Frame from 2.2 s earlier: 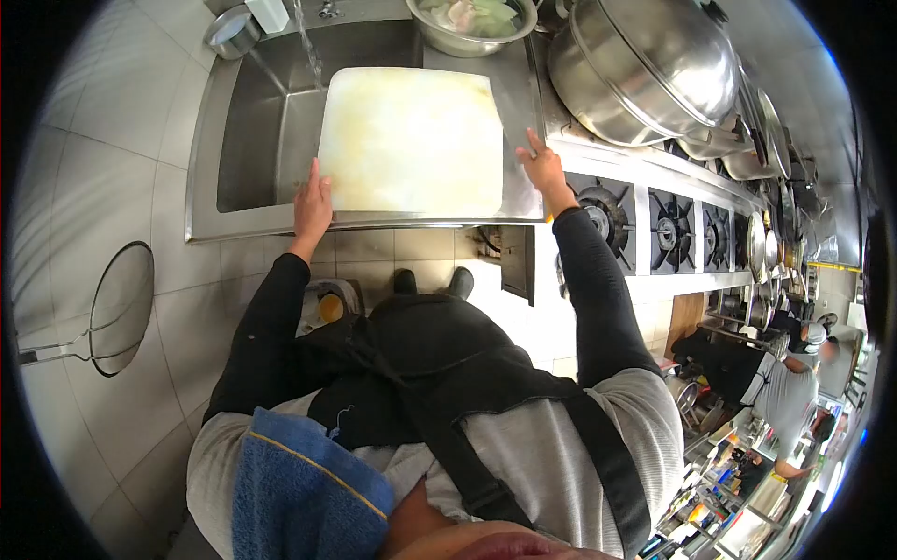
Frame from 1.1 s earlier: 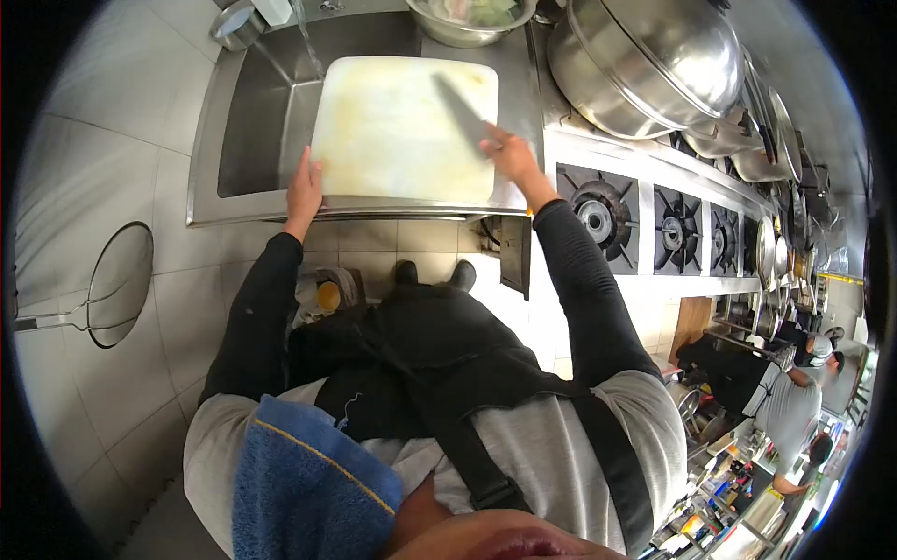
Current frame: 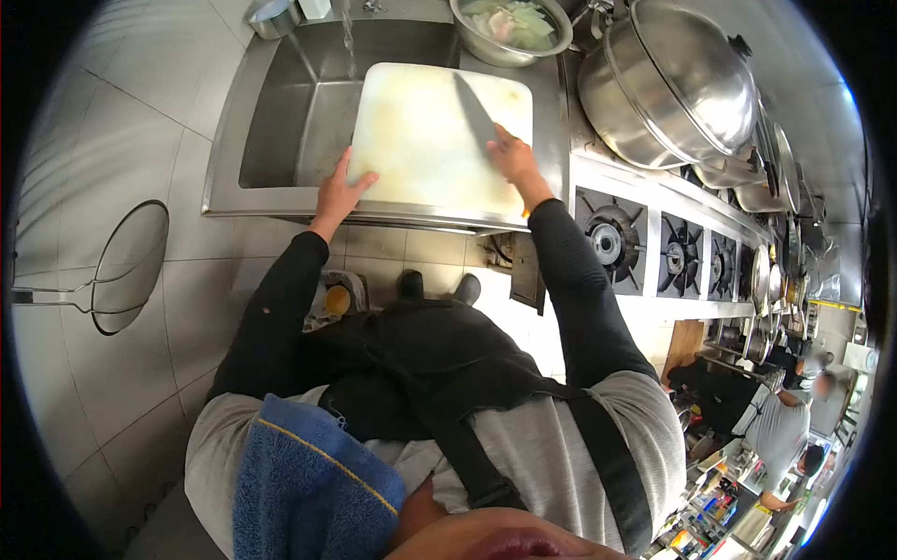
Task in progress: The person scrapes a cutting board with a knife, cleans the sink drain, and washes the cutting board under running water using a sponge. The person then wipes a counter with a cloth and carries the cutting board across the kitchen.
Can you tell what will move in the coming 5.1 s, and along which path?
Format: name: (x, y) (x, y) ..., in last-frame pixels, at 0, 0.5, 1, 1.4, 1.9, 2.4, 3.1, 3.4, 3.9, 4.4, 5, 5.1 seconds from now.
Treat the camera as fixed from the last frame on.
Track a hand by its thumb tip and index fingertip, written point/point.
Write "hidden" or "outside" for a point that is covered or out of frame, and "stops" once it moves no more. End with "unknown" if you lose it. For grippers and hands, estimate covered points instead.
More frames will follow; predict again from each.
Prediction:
orange-handled chef's knife: (491, 139) (505, 143) (481, 175) (461, 175) (486, 141) (473, 138) (463, 127) (463, 123) (478, 138) (479, 136) (485, 162) (517, 166)
left hand: (375, 175)/(349, 147) (378, 176)/(350, 147) (376, 185)/(352, 151) (385, 196)/(366, 159) (386, 199)/(366, 160) (386, 198)/(368, 160) (388, 198)/(369, 159) (387, 198)/(369, 157) (386, 198)/(367, 158) (387, 200)/(369, 161) stops
right hand: (493, 143)/(504, 126) (502, 141)/(514, 128) (479, 181)/(490, 158) (460, 182)/(469, 158) (478, 140)/(491, 127) (470, 146)/(479, 127) (467, 127)/(474, 109) (457, 122)/(467, 107) (474, 138)/(483, 118) (472, 140)/(484, 125) (487, 168)/(490, 153) (510, 169)/(525, 156)

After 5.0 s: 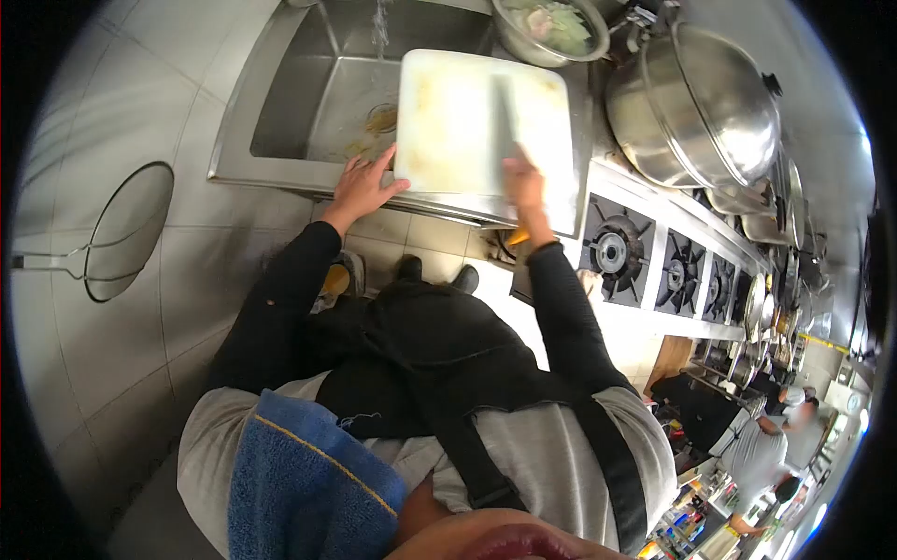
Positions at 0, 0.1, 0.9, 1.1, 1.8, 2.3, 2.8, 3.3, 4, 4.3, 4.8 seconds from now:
orange-handled chef's knife: (509, 158) (539, 166) (456, 125) (427, 122) (448, 177) (523, 169) (523, 166) (478, 192) (552, 252) (561, 245) (508, 216)
left hand: (409, 185)/(395, 144) (406, 186)/(392, 147) (309, 161)/(294, 145) (308, 161)/(294, 145) (399, 188)/(395, 165) (400, 186)/(395, 164) (299, 171)/(285, 152) (290, 173)/(277, 153) (396, 178)/(393, 157) (402, 181)/(397, 160) (404, 187)/(398, 162)
right hand: (510, 164)/(514, 149) (533, 168)/(548, 157) (443, 129)/(456, 112) (422, 127)/(433, 109) (449, 184)/(457, 158) (513, 174)/(519, 156) (511, 165)/(527, 148) (469, 195)/(484, 174) (542, 259)/(561, 242) (553, 243)/(571, 226) (503, 223)/(518, 205)

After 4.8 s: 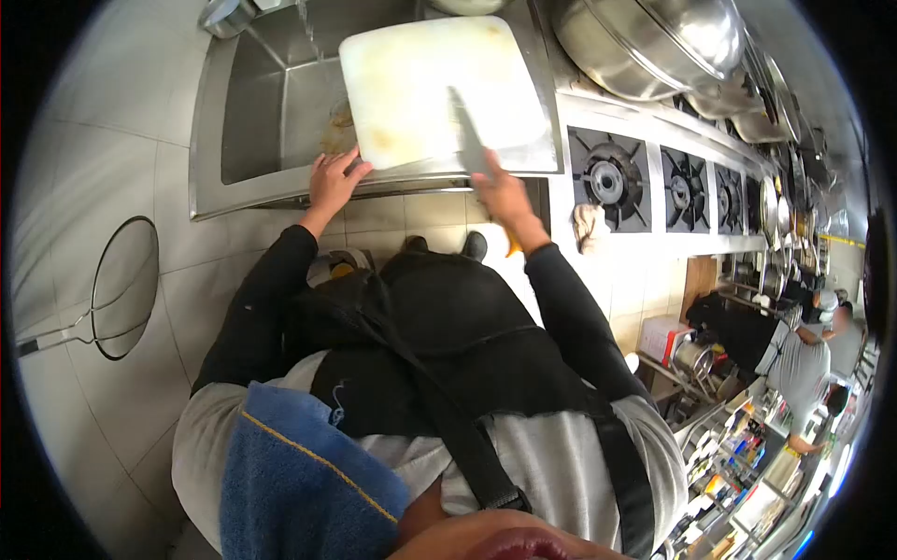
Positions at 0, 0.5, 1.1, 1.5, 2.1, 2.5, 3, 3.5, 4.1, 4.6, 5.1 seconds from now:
orange-handled chef's knife: (481, 167) (512, 166) (457, 164) (448, 155) (543, 192) (547, 194) (542, 190) (512, 165) (370, 179) (382, 138) (497, 148)
left hand: (369, 168)/(358, 146) (371, 166)/(359, 146) (370, 167)/(358, 146) (374, 168)/(359, 145) (373, 165)/(362, 148) (372, 167)/(362, 148) (373, 166)/(361, 146) (261, 176)/(244, 165) (256, 180)/(236, 169) (254, 180)/(234, 170) (297, 157)/(298, 128)
right hand: (477, 175)/(489, 154) (508, 170)/(521, 147) (456, 173)/(464, 146) (446, 161)/(453, 136) (537, 196)/(556, 175) (542, 201)/(557, 182) (533, 195)/(549, 172) (507, 167)/(521, 147) (371, 187)/(371, 154) (378, 135)/(383, 106) (486, 151)/(499, 137)

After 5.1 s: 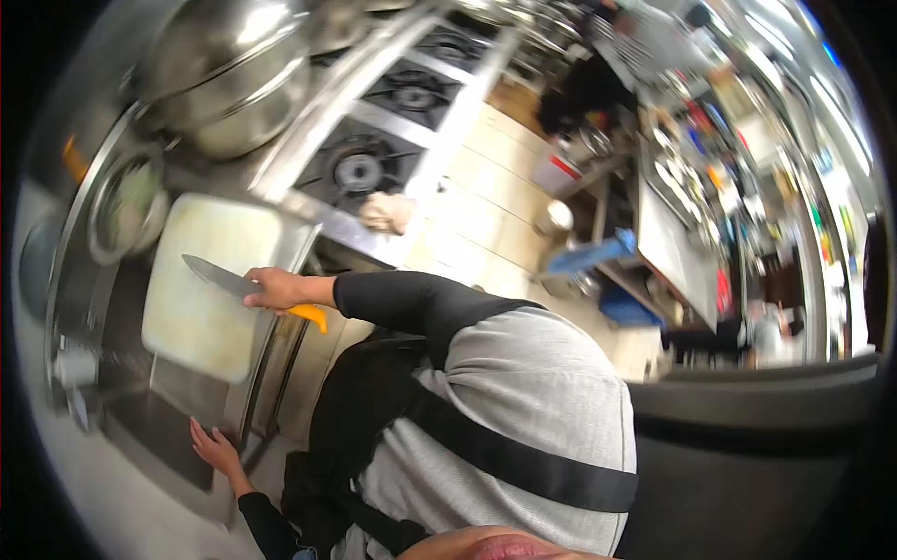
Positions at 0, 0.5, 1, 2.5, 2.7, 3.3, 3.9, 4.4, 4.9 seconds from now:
white cutting board with dark underside: (210, 287) (216, 278) (213, 232) (215, 295) (214, 285) stops
orange-handled chef's knife: (254, 290) (388, 225) (367, 182) (280, 229) (260, 304) (258, 234) (219, 340) (202, 319) (299, 242)
left hand: (211, 430)/(190, 417) (189, 359)/(190, 327) (160, 277)/(151, 262) (191, 360)/(192, 353) (226, 373)/(211, 372) (240, 375)/(215, 375) (243, 377)/(215, 377) (242, 378)/(215, 376) (240, 376)/(223, 376)
right hand: (248, 304)/(248, 280) (383, 231)/(385, 224) (362, 185)/(364, 175) (275, 242)/(270, 219) (267, 310)/(250, 286) (249, 250)/(244, 224) (222, 342)/(205, 324) (206, 324)/(188, 307) (289, 258)/(283, 232)

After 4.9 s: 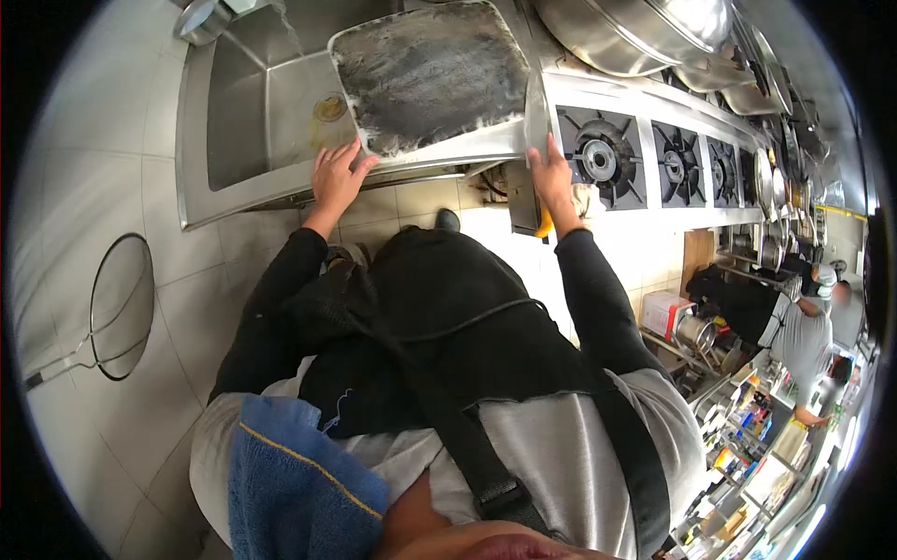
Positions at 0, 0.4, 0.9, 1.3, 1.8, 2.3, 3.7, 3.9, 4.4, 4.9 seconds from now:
orange-handled chef's knife: (540, 150) (486, 126) (440, 97) (421, 92) (339, 43) (282, 8) (294, 5) (301, 4) (363, 2) (568, 100)
left hand: (373, 158)/(357, 140) (287, 181)/(268, 166) (277, 178)/(256, 165) (280, 178)/(256, 164) (262, 165)/(244, 158) outside/(289, 0) outside/(282, 3) outside outside (257, 0)/(257, 5)
right hand: (521, 147)/(538, 129) (470, 130)/(488, 106) (433, 102)/(448, 78) (415, 95)/(427, 73) (329, 53)/(344, 52) (290, 5)/outside (308, 7)/outside (312, 9)/outside (383, 23)/(391, 3) (560, 139)/(574, 127)

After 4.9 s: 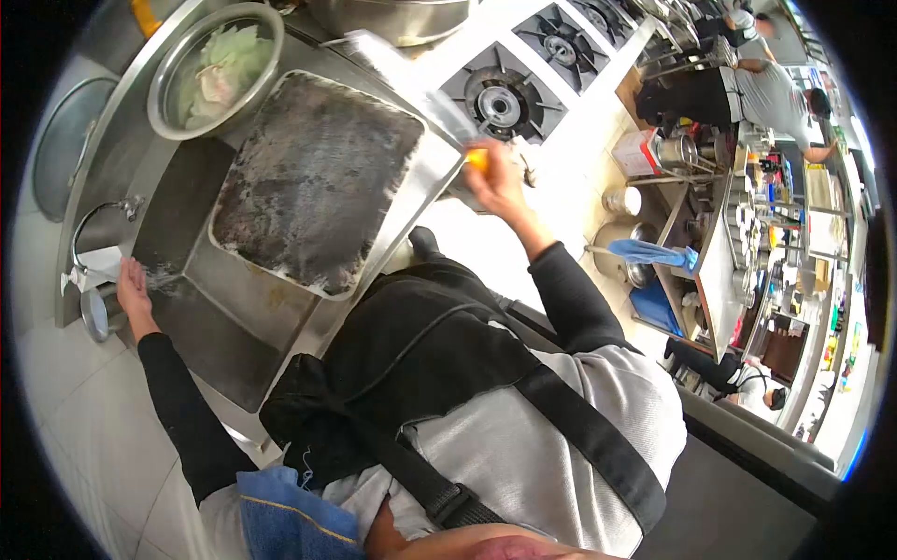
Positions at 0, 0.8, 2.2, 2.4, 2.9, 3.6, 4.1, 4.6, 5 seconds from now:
orange-handled chef's knife: (448, 123) (563, 91) hidden hidden hidden hidden (472, 223) (472, 223) hidden
round metal drain strainer: (254, 258) (254, 258) (255, 253) (258, 252) (284, 239) (251, 393) (251, 411) (253, 432) (255, 450)
left hand: (123, 260)/(126, 257) (200, 334)/(199, 333) (251, 262)/(249, 263) (253, 260)/(253, 260) (290, 244)/(287, 241) (258, 410)/(256, 406) (375, 407)/(376, 411) (366, 399)/(362, 407) (284, 453)/(267, 454)
right hand: (470, 166)/(474, 145) (567, 102)/(575, 93) (349, 202)/(328, 151) (351, 200)/(328, 150) (348, 203)/(328, 153) (360, 201)/(340, 146) (364, 207)/(341, 158) (362, 202)/(341, 151) (360, 204)/(343, 145)

